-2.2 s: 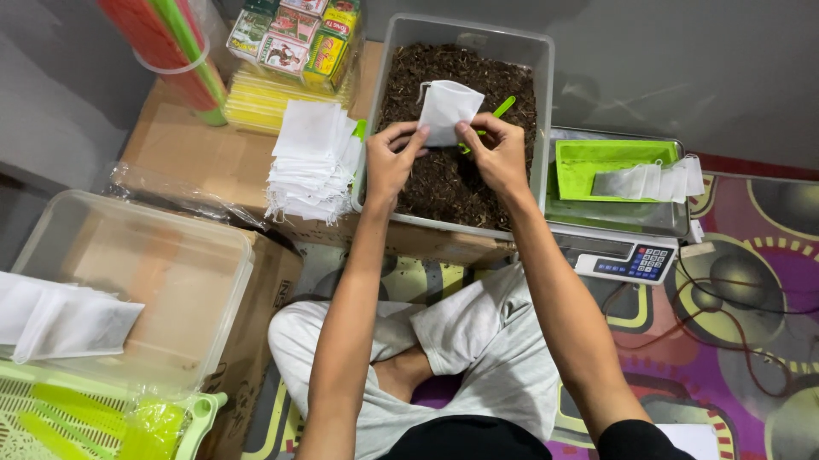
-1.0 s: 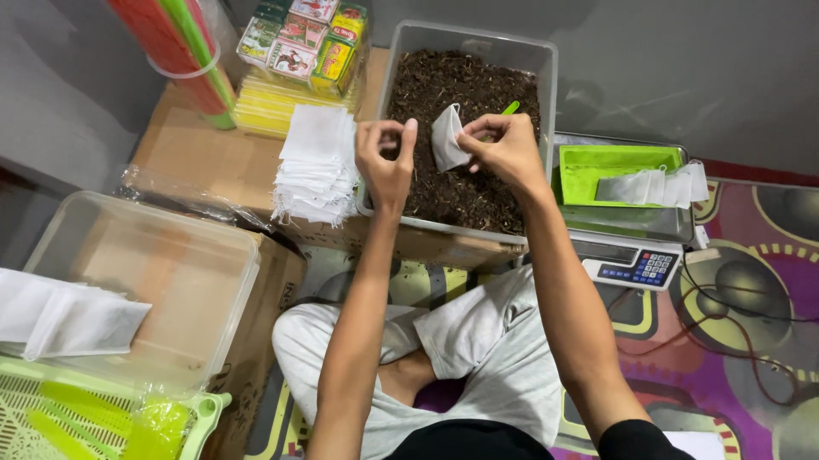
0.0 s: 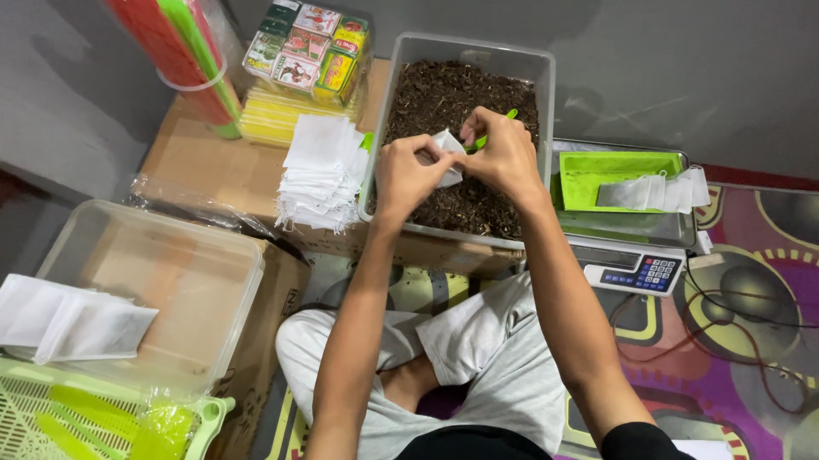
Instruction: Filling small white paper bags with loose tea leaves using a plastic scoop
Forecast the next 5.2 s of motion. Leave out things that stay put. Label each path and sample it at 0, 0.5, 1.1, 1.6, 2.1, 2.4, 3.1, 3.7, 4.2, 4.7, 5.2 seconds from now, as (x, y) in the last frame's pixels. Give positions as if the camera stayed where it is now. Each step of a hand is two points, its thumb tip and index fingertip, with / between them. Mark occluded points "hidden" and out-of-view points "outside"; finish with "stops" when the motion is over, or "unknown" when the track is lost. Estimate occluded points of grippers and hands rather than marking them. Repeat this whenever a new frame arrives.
small white paper tea bag: (447, 156) (448, 159) (459, 146) (453, 151) (430, 141) (428, 138) (425, 137) (429, 139) (433, 139) stops
green plastic scoop: (489, 135) (489, 135) (489, 135) (489, 135) (484, 138) (480, 135) (481, 134) (503, 108) (490, 98) (492, 101) (483, 101)
left hand: (448, 154)/(444, 160) (436, 159)/(437, 139) (462, 189)/(450, 122) (456, 181)/(443, 130) (437, 173)/(412, 128) (431, 171)/(408, 128) (432, 170)/(410, 131) (436, 173)/(411, 134) (437, 174)/(416, 139) stops
right hand: (451, 157)/(463, 139) (460, 158)/(459, 148) (459, 143)/(460, 130) (462, 152)/(458, 126) (496, 126)/(508, 124) (488, 128)/(485, 122) (488, 122)/(486, 127) (526, 84)/(520, 94) (505, 71)/(504, 86) (508, 74)/(505, 85) (496, 76)/(495, 86)

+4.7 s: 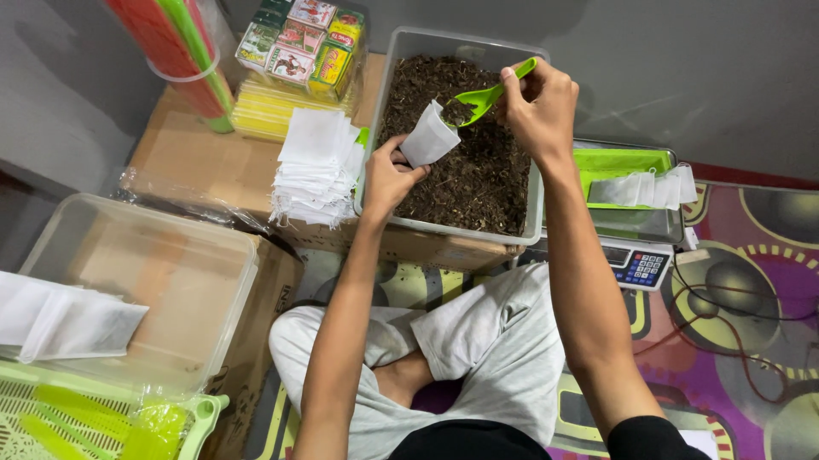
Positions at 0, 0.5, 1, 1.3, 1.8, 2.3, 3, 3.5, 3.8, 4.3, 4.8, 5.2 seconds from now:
small white paper tea bag: (430, 135) (432, 138) (427, 138) (426, 138) (426, 137) (410, 130) (427, 135) (430, 128) (435, 130) (445, 129) (441, 133) (440, 118)
green plastic scoop: (490, 96) (482, 95) (476, 92) (477, 94) (487, 93) (463, 143) (478, 144) stops
left hand: (429, 171)/(413, 135) (431, 172)/(416, 134) (437, 166)/(408, 136) (437, 166)/(408, 137) (436, 163)/(410, 137) (425, 154)/(407, 135) (432, 151)/(422, 142) (429, 152)/(414, 133) (435, 151)/(424, 142) (428, 146)/(415, 132) (430, 156)/(422, 141) (422, 143)/(413, 134)
right hand: (505, 69)/(502, 80) (493, 71)/(493, 81) (484, 69)/(485, 82) (487, 71)/(488, 88) (505, 65)/(505, 83) (474, 138)/(482, 134) (433, 145)/(440, 132) (440, 149)/(441, 138) (433, 161)/(435, 147) (440, 159)/(448, 138) (440, 152)/(450, 141) (453, 134)/(455, 127)

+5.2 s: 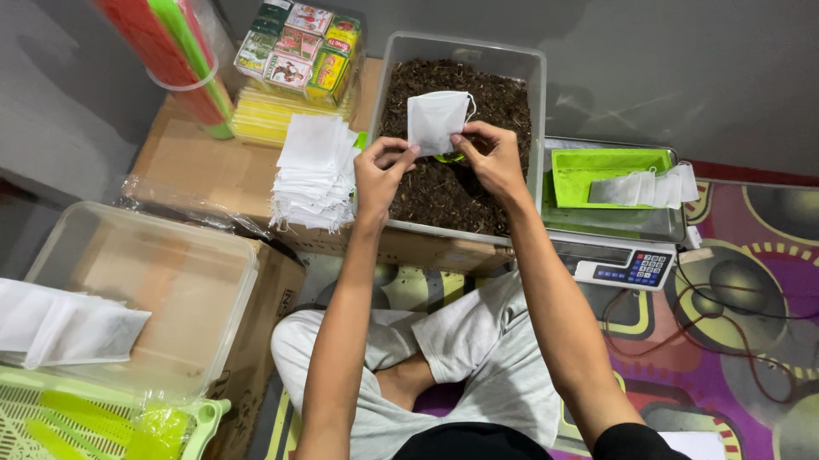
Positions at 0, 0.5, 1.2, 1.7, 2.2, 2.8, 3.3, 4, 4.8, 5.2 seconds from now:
small white paper tea bag: (436, 121) (432, 131) (431, 154) (426, 138) (432, 130) (426, 123) (432, 134) (432, 117) (427, 133) (438, 142)
left hand: (419, 147)/(410, 138) (423, 148)/(416, 136) (426, 152)/(423, 141) (430, 151)/(420, 138) (431, 157)/(423, 143) (422, 149)/(415, 140) (429, 159)/(415, 136) (411, 144)/(407, 134) (427, 149)/(421, 144) (432, 155)/(425, 148)
right hand: (450, 138)/(452, 131) (439, 150)/(445, 140) (438, 161)/(435, 144) (431, 157)/(434, 143) (439, 146)/(443, 139) (437, 150)/(439, 142) (437, 154)/(439, 143) (445, 142)/(449, 133) (440, 149)/(442, 139) (437, 145)/(440, 142)

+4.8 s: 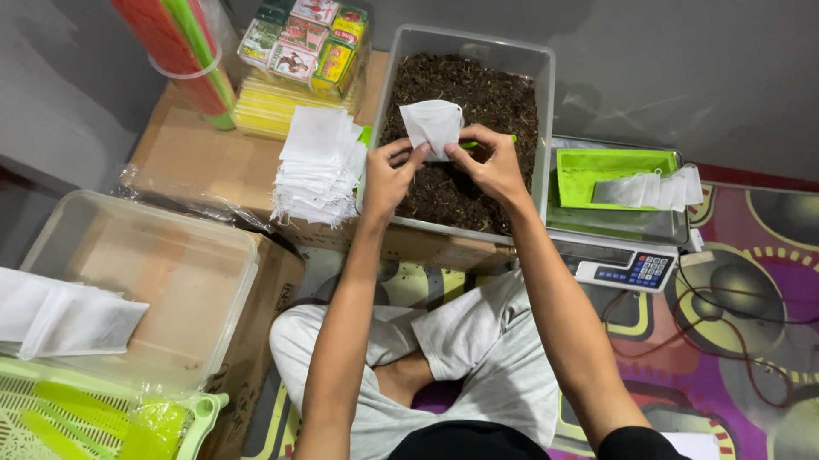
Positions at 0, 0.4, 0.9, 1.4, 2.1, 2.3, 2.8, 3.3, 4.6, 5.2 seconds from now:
small white paper tea bag: (433, 129) (443, 138) (439, 134) (435, 134) (435, 126) (441, 124) (439, 125) (430, 119) (442, 142) (439, 148)
right hand: (445, 145)/(448, 136) (442, 142)/(446, 138) (444, 141)/(441, 142) (443, 141)/(439, 137) (438, 149)/(442, 141) (440, 145)/(447, 138) (435, 150)/(442, 143) (449, 137)/(446, 131) (467, 135)/(458, 142) (448, 147)/(448, 142)

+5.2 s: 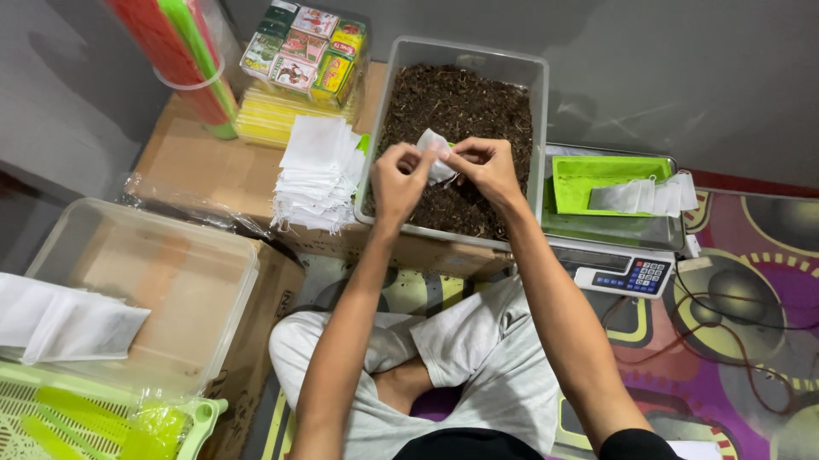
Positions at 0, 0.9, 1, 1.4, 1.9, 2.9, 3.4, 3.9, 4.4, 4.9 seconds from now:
small white paper tea bag: (436, 156) (437, 159) (438, 159) (445, 149) (431, 129) (425, 125) (432, 133) (423, 124) (431, 128) (432, 125)
left hand: (439, 153)/(428, 159) (430, 160)/(416, 161) (432, 160)/(417, 161) (450, 166)/(431, 128) (441, 166)/(435, 144) (414, 150)/(408, 143) (421, 156)/(416, 148) (410, 149)/(405, 142) (416, 155)/(414, 146) (419, 159)/(414, 147)
right hand: (445, 155)/(445, 151) (443, 153)/(448, 143) (437, 153)/(443, 141) (453, 139)/(461, 134) (473, 108)/(464, 115) (449, 149)/(451, 139) (441, 149)/(446, 140) (447, 147)/(448, 138) (439, 150)/(441, 141) (445, 147)/(446, 140)

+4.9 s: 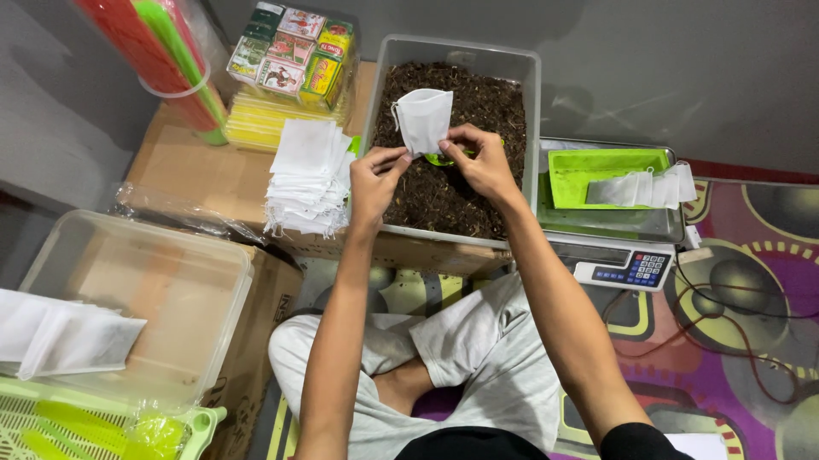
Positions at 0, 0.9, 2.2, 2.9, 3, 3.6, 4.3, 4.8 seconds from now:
small white paper tea bag: (424, 121) (419, 140) (417, 139) (422, 151) (420, 150) (417, 153) (407, 136) (408, 135)
left hand: (411, 156)/(406, 145) (424, 157)/(415, 142) (432, 175)/(408, 135) (443, 181)/(416, 131) (439, 178)/(415, 134) (420, 178)/(410, 141) (417, 165)/(392, 133) (416, 166)/(393, 134)
right hand: (437, 143)/(438, 137) (432, 158)/(434, 141) (429, 161)/(429, 153) (437, 144)/(442, 137) (437, 144)/(431, 132) (429, 156)/(429, 148) (494, 150)/(501, 141) (501, 155)/(502, 144)

